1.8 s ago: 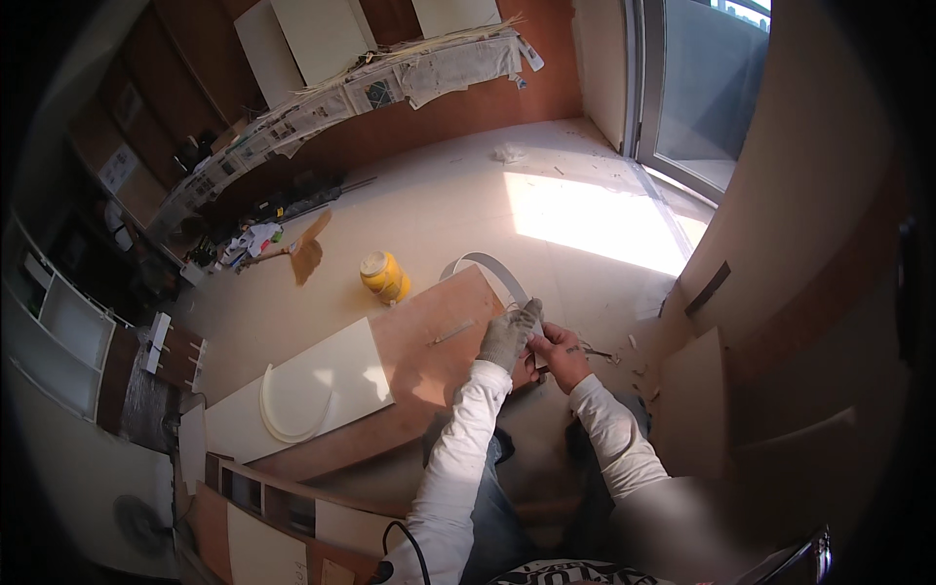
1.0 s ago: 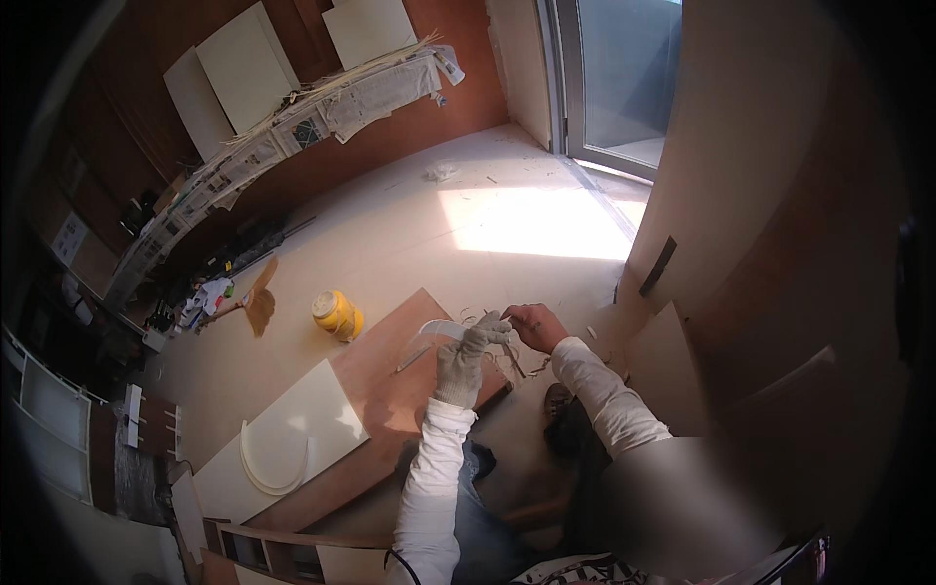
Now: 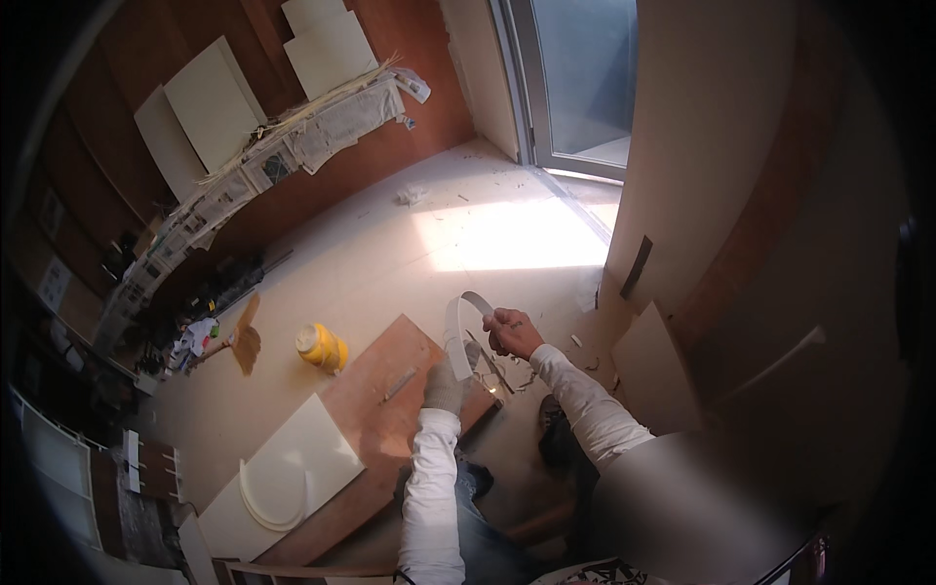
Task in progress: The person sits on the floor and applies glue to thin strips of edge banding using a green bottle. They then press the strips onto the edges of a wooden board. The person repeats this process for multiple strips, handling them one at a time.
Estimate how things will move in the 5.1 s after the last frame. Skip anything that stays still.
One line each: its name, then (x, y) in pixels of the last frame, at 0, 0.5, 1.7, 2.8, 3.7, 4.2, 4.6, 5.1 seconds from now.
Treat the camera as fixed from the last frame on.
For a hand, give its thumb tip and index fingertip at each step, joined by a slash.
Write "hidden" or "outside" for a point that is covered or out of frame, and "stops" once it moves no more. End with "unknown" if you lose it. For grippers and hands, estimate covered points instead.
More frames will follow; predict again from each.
white edge banding strip: (458, 300) (376, 332) (478, 417) (461, 348) (495, 380) (503, 375) (514, 379) (454, 366)
left hand: (473, 346)/(470, 350) (410, 340)/(452, 339) (387, 347)/(423, 352) (426, 315)/(413, 298) (458, 315)/(464, 316) (456, 320)/(462, 312) (456, 324)/(460, 316) (425, 328)/(430, 316)
right hand: (488, 317)/(491, 332) (450, 356)/(457, 362) (456, 386)/(451, 404) (473, 359)/(472, 367) (485, 349)/(489, 365) (493, 336)/(499, 334) (512, 344)/(506, 331) (468, 359)/(464, 363)

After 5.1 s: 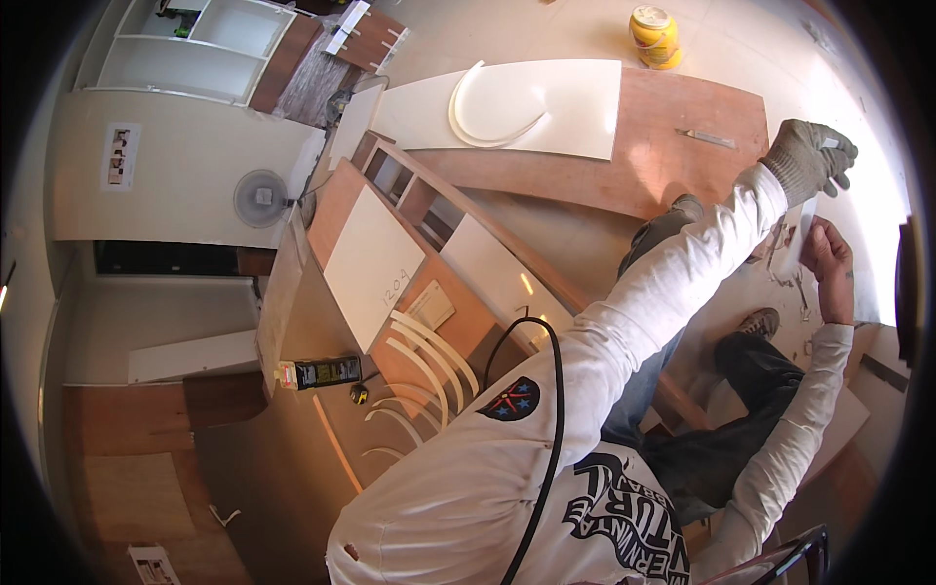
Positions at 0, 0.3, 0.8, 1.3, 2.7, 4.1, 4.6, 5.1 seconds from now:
white edge banding strip: (809, 212) (833, 216) (794, 257) (854, 229) (895, 279) hidden hidden (863, 165)
left hand: (836, 158)/(846, 159) (845, 148)/(847, 155) (839, 172)/(839, 162) (850, 236)/(833, 230) (858, 217)/(859, 221) (888, 269)/(862, 286) (875, 245)/(845, 250) (862, 223)/(864, 205)
right hand: (819, 225)/(805, 217) (827, 206)/(837, 185) (809, 206)/(795, 223) (845, 222)/(845, 209) unknown

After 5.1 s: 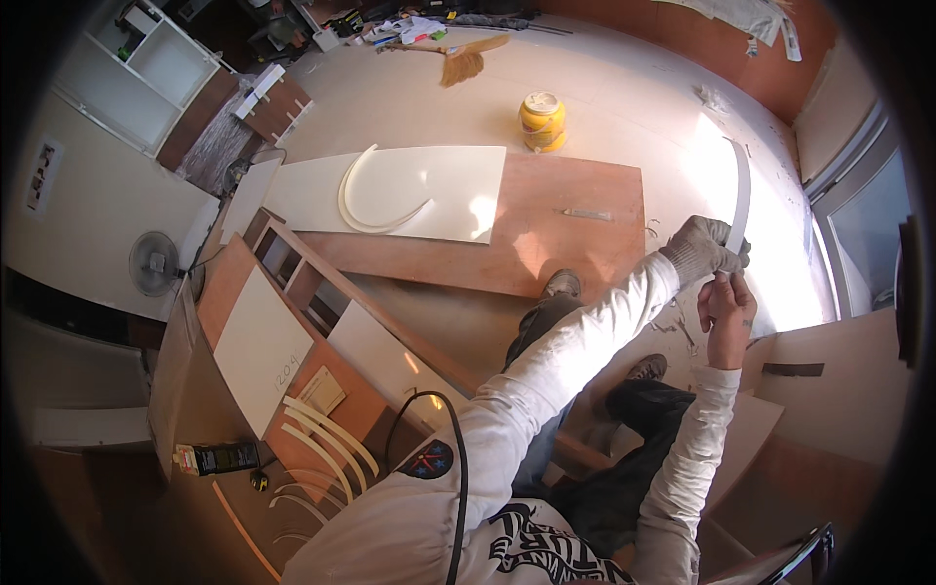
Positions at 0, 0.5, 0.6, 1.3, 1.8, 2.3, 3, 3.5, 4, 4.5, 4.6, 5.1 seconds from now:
white edge banding strip: (741, 216) (689, 221) (689, 230) (682, 314) (669, 320) (678, 322) (699, 322) (709, 322) (762, 343) (766, 327) (764, 324) (671, 269)
left hand: (740, 265)/(743, 249) (693, 210)/(696, 196) (691, 208)/(693, 194) (692, 214)/(692, 207) (705, 212)/(705, 209) (732, 288)/(734, 293) (720, 305)/(726, 269) (720, 299)/(725, 295) (716, 286)/(724, 293) (718, 282)/(730, 275) (707, 252)/(721, 245) (608, 218)/(610, 197)
right hand: (723, 273)/(712, 278) (689, 306)/(673, 311) (686, 323)/(670, 327) (669, 418)/(653, 414) (638, 403)/(623, 403) (743, 303)/(743, 288) (731, 304)/(718, 293) (777, 350)/(763, 334) (810, 449)/(801, 422) (812, 455)/(809, 428) (820, 440)/(818, 417) (727, 315)/(726, 306)

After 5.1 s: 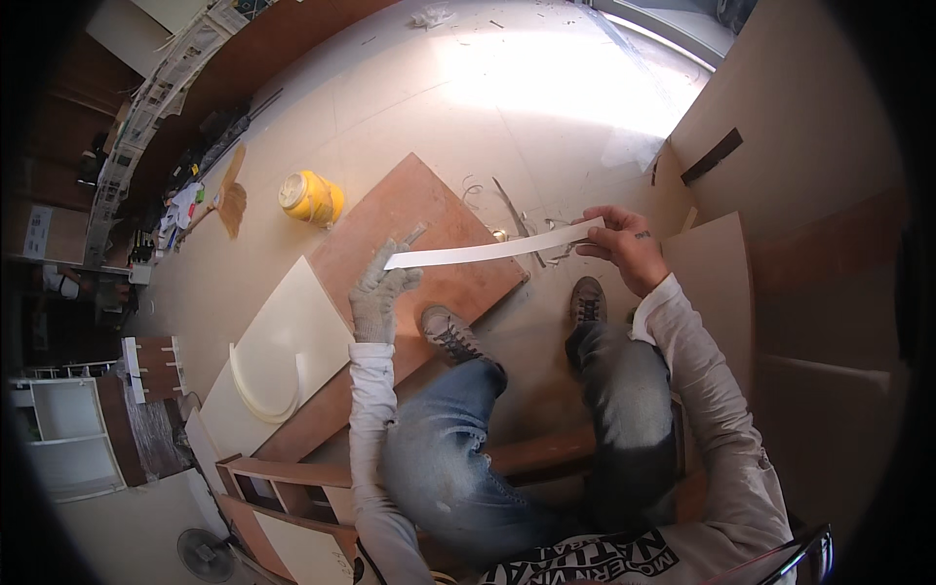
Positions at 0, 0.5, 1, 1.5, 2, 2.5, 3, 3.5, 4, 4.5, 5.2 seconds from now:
white edge banding strip: (494, 252) (492, 300) (453, 288) (450, 296) (446, 279) (438, 276) (440, 282) (441, 276) (434, 274) stops
green glue bottle: hidden (644, 308) (644, 308) (644, 308) (624, 254) (476, 255) (486, 254) (472, 233) (428, 215) (458, 215) (424, 229)
left hand: (396, 272)/(385, 246) (413, 312)/(410, 289) (387, 325)/(375, 309) (388, 328)/(379, 312) (401, 313)/(392, 300) (399, 316)/(391, 305) (402, 322)/(393, 310) (407, 318)/(397, 305) (407, 308)/(397, 295) stops
right hand: (591, 229)/(583, 218) (564, 295)/(559, 288) (655, 335)/(634, 341) (672, 290)/(683, 290) (628, 271)/(642, 254) (510, 278)/(506, 247) (534, 253)/(516, 274) (530, 225)/(523, 225) (495, 187)/(502, 170) (517, 189)/(520, 181) (489, 205)/(494, 183)

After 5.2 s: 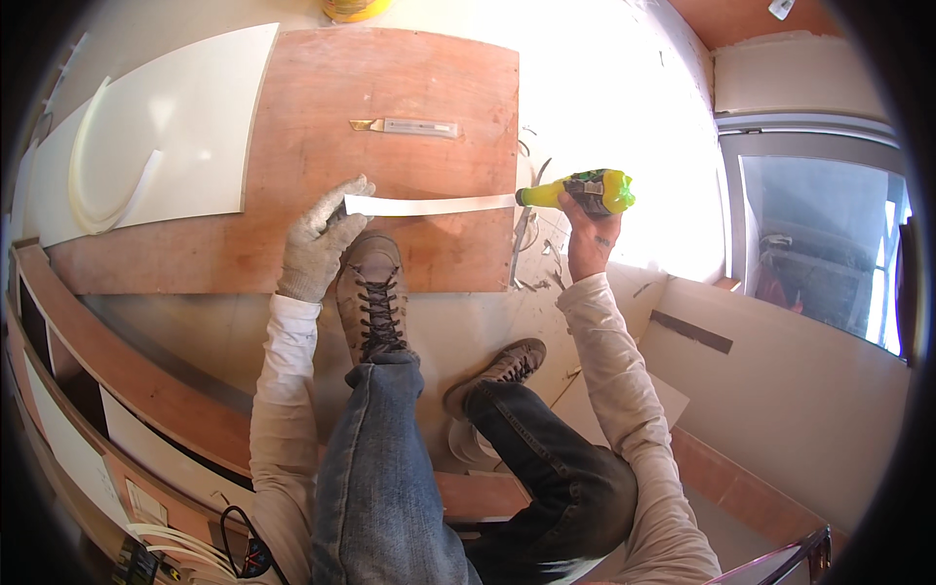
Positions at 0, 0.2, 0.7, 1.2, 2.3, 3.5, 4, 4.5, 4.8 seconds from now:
white edge banding strip: (431, 206) (431, 207) (435, 204) (432, 204) (431, 209) (436, 212) (450, 206) (453, 203) (459, 206)
green glue bottle: (579, 193) (560, 190) (552, 188) (568, 186) (553, 193) (494, 206) (580, 188) (572, 190) (531, 197)
left hand: (361, 217)/(360, 181) (362, 217)/(360, 182) (365, 215)/(367, 182) (365, 216)/(366, 183) (367, 225)/(368, 192) (366, 232)/(368, 201) (370, 233)/(374, 203) (383, 228)/(386, 196) (394, 229)/(398, 198)
right hand: (565, 195)/(589, 181) (541, 197)/(568, 183) (530, 195)/(559, 182) (544, 192)/(574, 180) (527, 198)/(556, 188) (485, 218)/(504, 191) (559, 189)/(586, 185) (554, 194)/(578, 180) (508, 206)/(535, 191)

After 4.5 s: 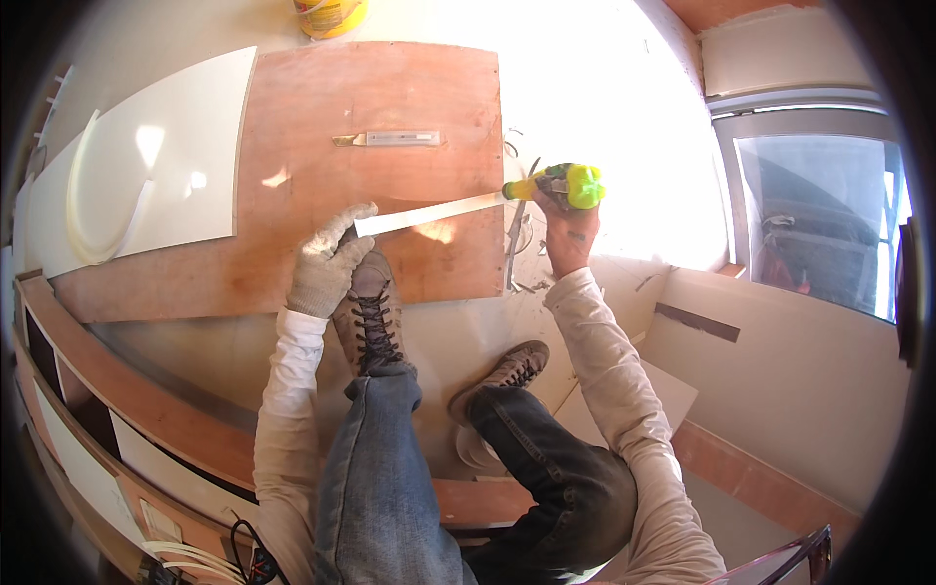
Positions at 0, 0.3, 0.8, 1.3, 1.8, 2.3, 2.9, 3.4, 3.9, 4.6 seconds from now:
white edge banding strip: (436, 212) (443, 214) (445, 217) (449, 217) (469, 226) (466, 219) (468, 215) (467, 218) (473, 215) (485, 211)
green glue bottle: (559, 187) (517, 199) (534, 195) (549, 198) (559, 187) (528, 213) (552, 201) (555, 212) (546, 208) (536, 201)
left hand: (369, 243)/(369, 211) (379, 243)/(381, 211) (380, 245)/(381, 214) (386, 251)/(387, 221) (403, 257)/(406, 225) (402, 245)/(405, 218) (406, 238)/(405, 214) (401, 235)/(401, 213) (400, 238)/(401, 218) (421, 235)/(422, 215)
right hand: (540, 193)/(564, 176) (494, 210)/(521, 191) (511, 206)/(538, 188) (526, 205)/(555, 193) (545, 190)/(565, 179) (503, 224)/(532, 204) (527, 209)/(556, 198) (530, 218)/(557, 202) (525, 215)/(550, 202) (510, 209)/(539, 195)

